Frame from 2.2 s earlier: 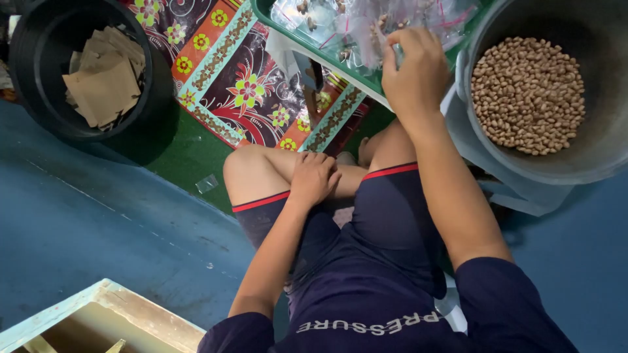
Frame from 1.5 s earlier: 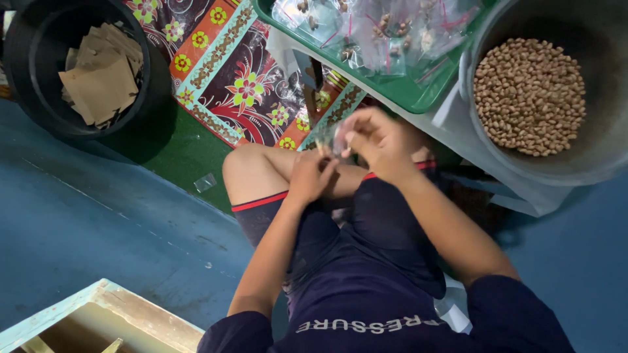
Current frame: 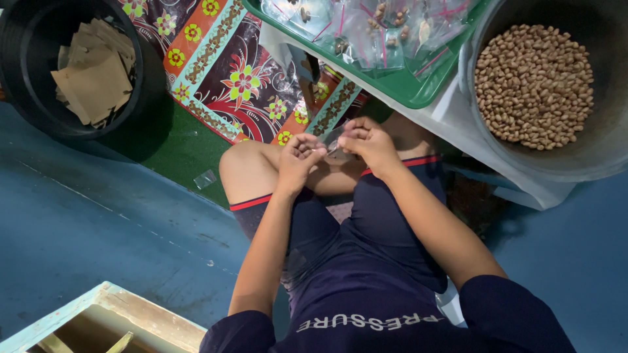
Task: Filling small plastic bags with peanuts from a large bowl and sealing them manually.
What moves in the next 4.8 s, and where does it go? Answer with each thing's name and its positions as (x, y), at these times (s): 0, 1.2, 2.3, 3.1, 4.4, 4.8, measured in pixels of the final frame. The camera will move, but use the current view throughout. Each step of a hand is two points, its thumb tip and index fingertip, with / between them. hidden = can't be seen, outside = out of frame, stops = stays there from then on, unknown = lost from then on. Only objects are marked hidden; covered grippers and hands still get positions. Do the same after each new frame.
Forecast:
left hand: (325, 151)/(314, 140) (331, 156)/(331, 152) (333, 155)/(330, 154) (332, 158)/(331, 156) (329, 158)/(327, 161) (328, 157)/(326, 161)
right hand: (340, 141)/(348, 127) (336, 150)/(334, 135) (338, 152)/(337, 148) (336, 154)/(338, 151) stops

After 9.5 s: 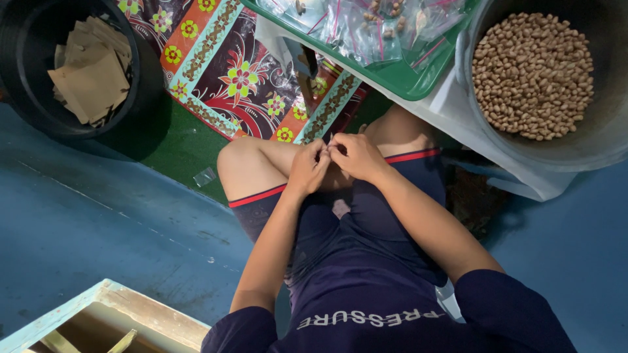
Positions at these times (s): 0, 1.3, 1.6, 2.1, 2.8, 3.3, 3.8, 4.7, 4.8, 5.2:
left hand: (327, 152)/(325, 157) (327, 152)/(324, 158) (327, 150)/(324, 158) (325, 149)/(321, 146) (322, 146)/(321, 142) (319, 141)/(313, 138) (320, 141)/(313, 138) (326, 147)/(316, 137) (327, 147)/(317, 137) (322, 145)/(311, 140)
right hand: (330, 151)/(336, 152) (331, 150)/(340, 155) (332, 150)/(343, 155) (340, 149)/(349, 154) (337, 126)/(347, 117) (340, 128)/(334, 124) (345, 123)/(341, 117) stops

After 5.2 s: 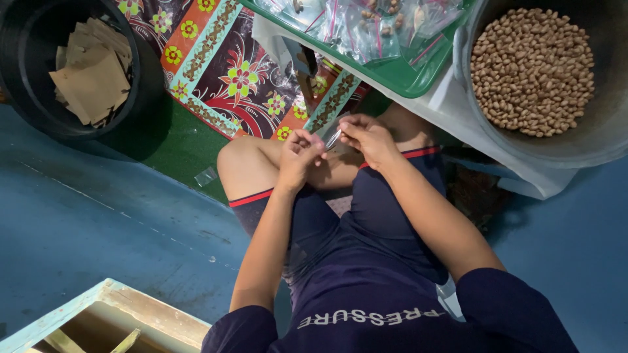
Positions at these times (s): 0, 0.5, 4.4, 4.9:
left hand: (322, 145)/(311, 139) (316, 139)/(310, 136) (317, 133)/(317, 129) (314, 134)/(317, 130)
right hand: (343, 125)/(342, 121) (345, 120)/(344, 118) (523, 52)/outside (376, 54)/(370, 23)

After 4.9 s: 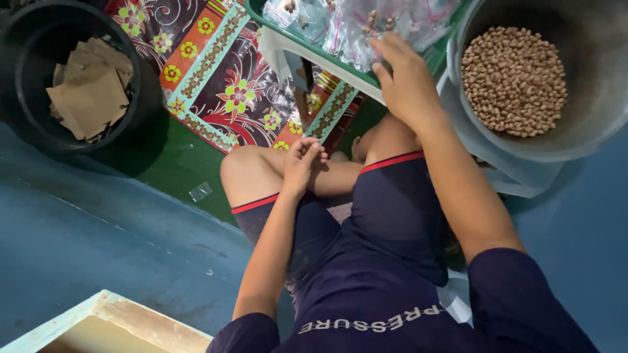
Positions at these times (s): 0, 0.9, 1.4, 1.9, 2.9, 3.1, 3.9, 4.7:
small clear zip bag: hidden (384, 55) (361, 108) (331, 159) (323, 147) (323, 147) (315, 148) (326, 156)
left hand: (315, 145)/(317, 142) (315, 146)/(318, 142) (317, 147)/(318, 142) (320, 149)/(324, 147) (308, 145)/(310, 146) (307, 145)/(309, 146) (316, 149)/(315, 147) (326, 157)/(322, 155)
right hand: (376, 70)/(371, 42) (381, 62)/(392, 54) (355, 107)/(367, 117) (326, 154)/(329, 152) (331, 146)/(331, 136) (330, 146)/(331, 137) (329, 140)/(337, 124) (327, 153)/(325, 151)

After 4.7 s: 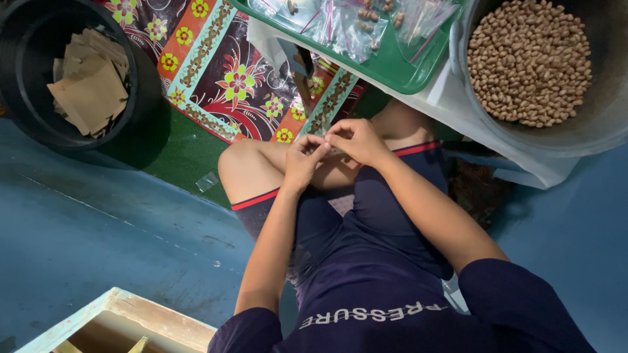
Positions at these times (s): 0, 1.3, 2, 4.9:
left hand: (329, 145)/(325, 142) (320, 147)/(320, 151) (311, 142)/(304, 148) (304, 126)/(311, 134)
right hand: (329, 141)/(327, 139) (331, 144)/(338, 148) (333, 119)/(334, 122) unknown

